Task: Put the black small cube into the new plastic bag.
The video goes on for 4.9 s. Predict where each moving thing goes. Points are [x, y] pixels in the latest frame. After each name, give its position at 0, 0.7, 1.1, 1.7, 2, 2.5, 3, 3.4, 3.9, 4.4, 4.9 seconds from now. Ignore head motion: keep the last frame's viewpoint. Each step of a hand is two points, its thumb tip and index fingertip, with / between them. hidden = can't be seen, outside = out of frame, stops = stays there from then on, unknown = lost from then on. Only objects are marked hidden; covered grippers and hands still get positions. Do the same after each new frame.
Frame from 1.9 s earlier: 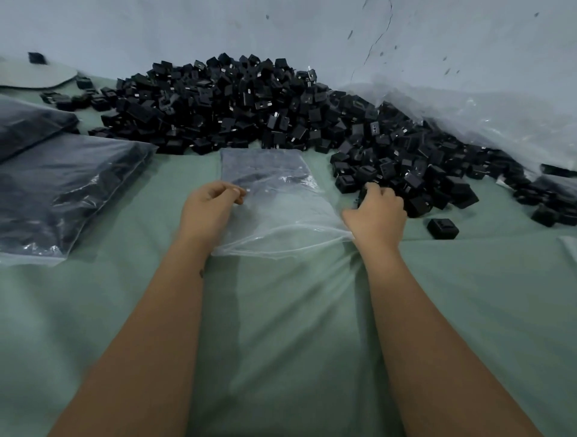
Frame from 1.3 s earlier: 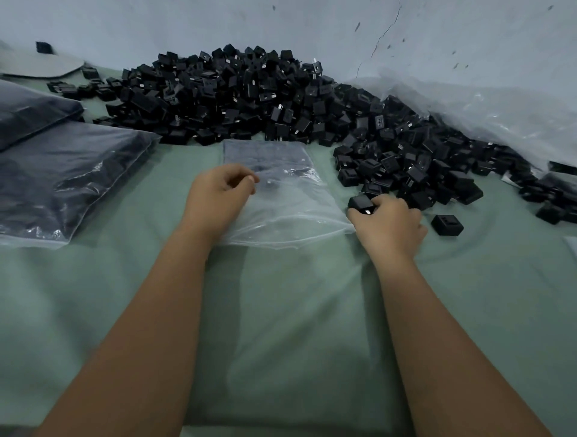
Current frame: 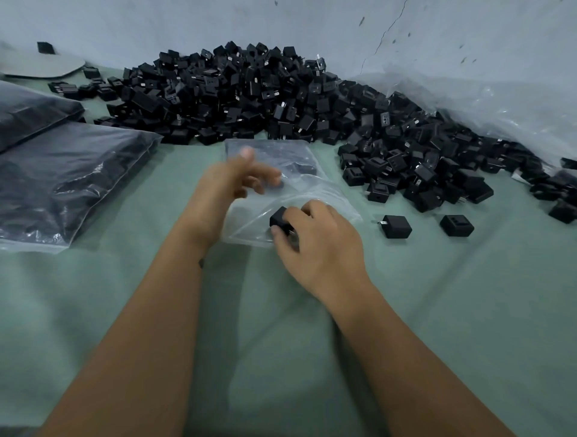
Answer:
small black charger cube: [282, 221] [285, 224] [303, 188] hidden hidden hidden hidden hidden hidden hidden hidden
small black charger cube: [396, 226] [396, 226] [396, 226] [396, 226] [383, 212] [364, 190] [294, 205] [285, 220] hidden hidden hidden
left hand: [253, 151]/[278, 179] [202, 154]/[231, 161] [214, 160]/[236, 164] [230, 168]/[242, 168] [242, 185]/[253, 181] [304, 213]/[300, 204] [283, 201]/[282, 212] [284, 192]/[286, 192] [201, 147]/[233, 162] [208, 155]/[233, 166] [213, 157]/[237, 167]
right hand: [275, 225]/[283, 221] [283, 224]/[290, 237] [280, 214]/[296, 240] [285, 214]/[286, 230] [370, 207]/[365, 191] [355, 191]/[363, 167] [299, 215]/[290, 190] [284, 230]/[285, 225] [293, 217]/[298, 222] [298, 220]/[295, 226] [299, 209]/[296, 211]

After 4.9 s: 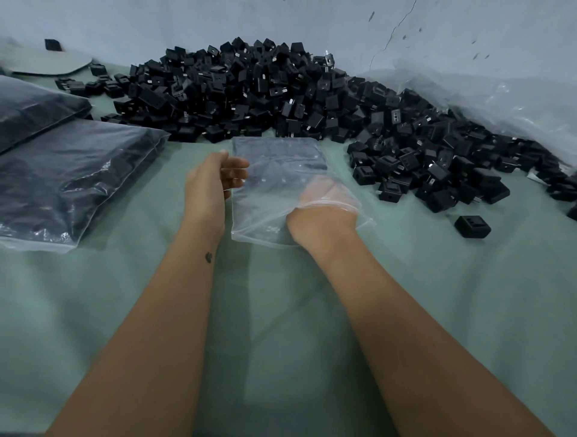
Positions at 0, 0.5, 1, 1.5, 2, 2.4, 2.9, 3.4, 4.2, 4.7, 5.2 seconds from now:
clear plastic zip bag: [287, 192] [288, 185] [285, 191] [281, 182] [287, 186] [287, 186] [284, 186] [282, 179] [284, 183] stops
small black charger cube: [389, 191] [389, 191] [389, 191] [389, 191] [389, 190] [371, 195] [340, 169] [284, 199] [283, 210] [265, 200] [245, 186]
left hand: [223, 155]/[247, 166] [243, 166]/[252, 178] [266, 192]/[270, 201] [269, 198]/[268, 194] [266, 194]/[273, 197] [279, 208]/[282, 204] [301, 221]/[294, 211] [267, 179]/[273, 183] [205, 166]/[222, 164] [215, 179]/[227, 179] [223, 183]/[224, 176]
right hand: [309, 209]/[306, 210] [295, 208]/[293, 225] [312, 200]/[304, 193] [297, 205]/[300, 181] [387, 197]/[397, 168] [367, 202]/[375, 175] [329, 179]/[341, 152] [282, 195]/[288, 184] [303, 209]/[305, 223] [279, 228]/[270, 222] [253, 216]/[251, 210]

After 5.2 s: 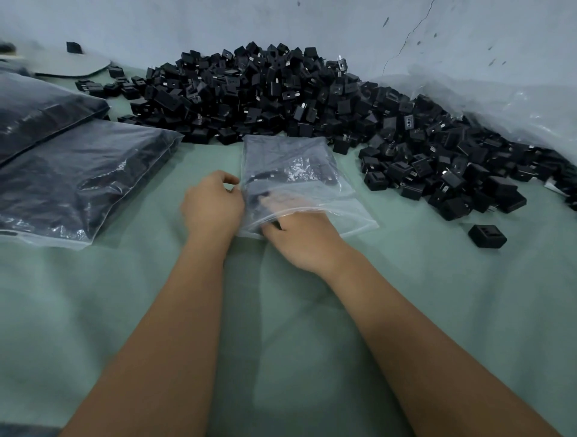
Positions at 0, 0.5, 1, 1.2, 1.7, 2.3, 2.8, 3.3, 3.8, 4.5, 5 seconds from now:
small black charger cube: [487, 236] [487, 236] [487, 236] [487, 236] [487, 236] [396, 195] [403, 207] [324, 200] [292, 213] [288, 219] [288, 217]
left hand: [234, 185]/[236, 178] [236, 188]/[240, 183] [238, 188]/[240, 184] [249, 184]/[243, 186] [245, 187]/[239, 183] [245, 186]/[240, 184] [292, 193]/[295, 185] [294, 201]/[297, 203] [296, 182]/[298, 185] [235, 158]/[261, 165] [236, 164]/[257, 172]
right hand: [264, 219]/[261, 212] [258, 217]/[256, 204] [251, 215]/[251, 186] [258, 214]/[257, 204] [398, 171]/[398, 156] [385, 198]/[388, 176] [402, 212]/[408, 191] [316, 200]/[309, 181] [302, 224]/[282, 195] [283, 222]/[276, 212] [285, 223]/[284, 227]

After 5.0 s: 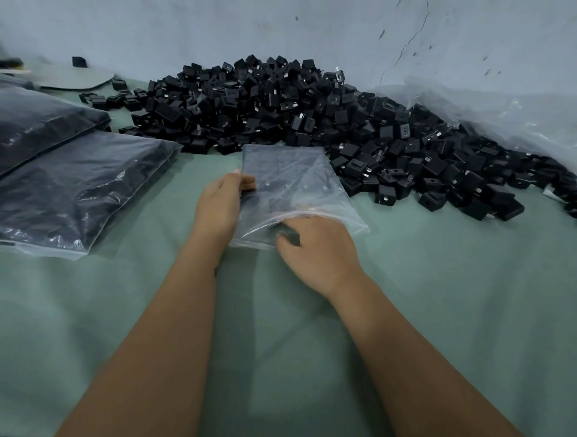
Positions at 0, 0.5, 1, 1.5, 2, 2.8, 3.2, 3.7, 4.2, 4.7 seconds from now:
clear plastic zip bag: [290, 196] [290, 196] [291, 194] [294, 196] [293, 197] [284, 190] [287, 183] [292, 189] [293, 194] [290, 197]
small black charger cube: [283, 225] [264, 203] hidden hidden hidden hidden hidden hidden hidden hidden
small black charger cube: [386, 196] [386, 196] [386, 196] [379, 207] [367, 198] [318, 177] [292, 207] [296, 210] [286, 231] hidden
left hand: [233, 173]/[254, 181] [245, 177]/[263, 183] [266, 206]/[272, 203] [293, 213]/[299, 210] [283, 215]/[295, 217] [314, 235]/[311, 222] [274, 211]/[287, 208] [278, 191]/[283, 188] [234, 156]/[265, 182] [203, 176]/[224, 172]
right hand: [281, 231]/[280, 235] [274, 221]/[267, 221] [292, 212]/[289, 222] [373, 205]/[365, 196] [373, 214]/[362, 187] [307, 209]/[310, 172] [294, 226]/[285, 208] [284, 235]/[282, 211] [277, 230]/[284, 232] [279, 225]/[281, 229]

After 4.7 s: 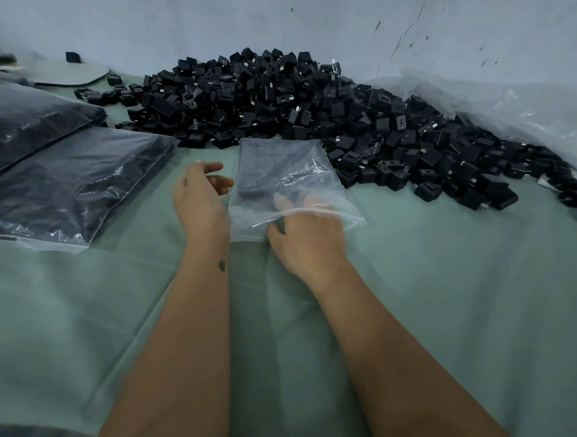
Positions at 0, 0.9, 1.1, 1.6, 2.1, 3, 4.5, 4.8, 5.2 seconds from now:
small black charger cube: hidden hidden hidden hidden [347, 175] [385, 181] [293, 215] [306, 208] [311, 207]
left hand: [200, 169]/[221, 166] [265, 188]/[267, 198] [274, 187]/[279, 191] [285, 203]/[293, 207] [286, 202]/[293, 204] [305, 217]/[312, 195] [283, 186]/[288, 182] [251, 164]/[264, 155] [197, 179]/[212, 170]
right hand: [276, 217]/[279, 222] [268, 219]/[268, 205] [267, 222]/[266, 211] [344, 170]/[327, 170] [340, 176]/[350, 151] [374, 184]/[390, 174] [311, 238]/[303, 226] [305, 216]/[306, 211] [293, 224]/[311, 222]

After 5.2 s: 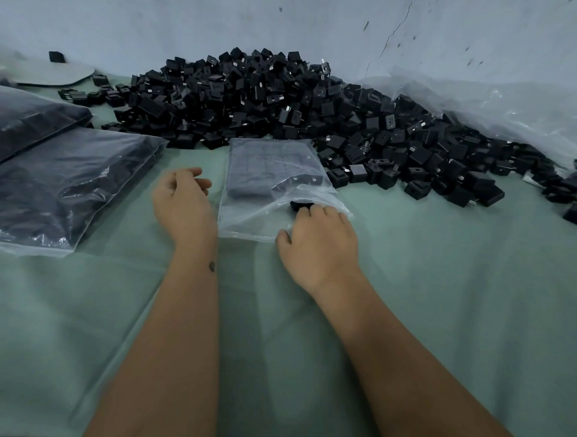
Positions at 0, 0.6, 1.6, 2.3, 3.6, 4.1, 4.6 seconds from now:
small black charger cube: [302, 206] [292, 197] hidden hidden hidden hidden hidden
small black charger cube: hidden hidden hidden [358, 188] [307, 222] [300, 232] [310, 219]
left hand: [186, 180]/[201, 170] [192, 180]/[208, 174] [317, 216]/[316, 193] [310, 221]/[313, 209] [296, 199]/[305, 201] [291, 217]/[306, 202] [301, 207]/[300, 205]
right hand: [284, 223]/[302, 221] [284, 220]/[299, 239] [358, 175]/[357, 141] [348, 192]/[353, 182] [312, 210]/[313, 212] [330, 211]/[339, 196] [295, 221]/[314, 206]

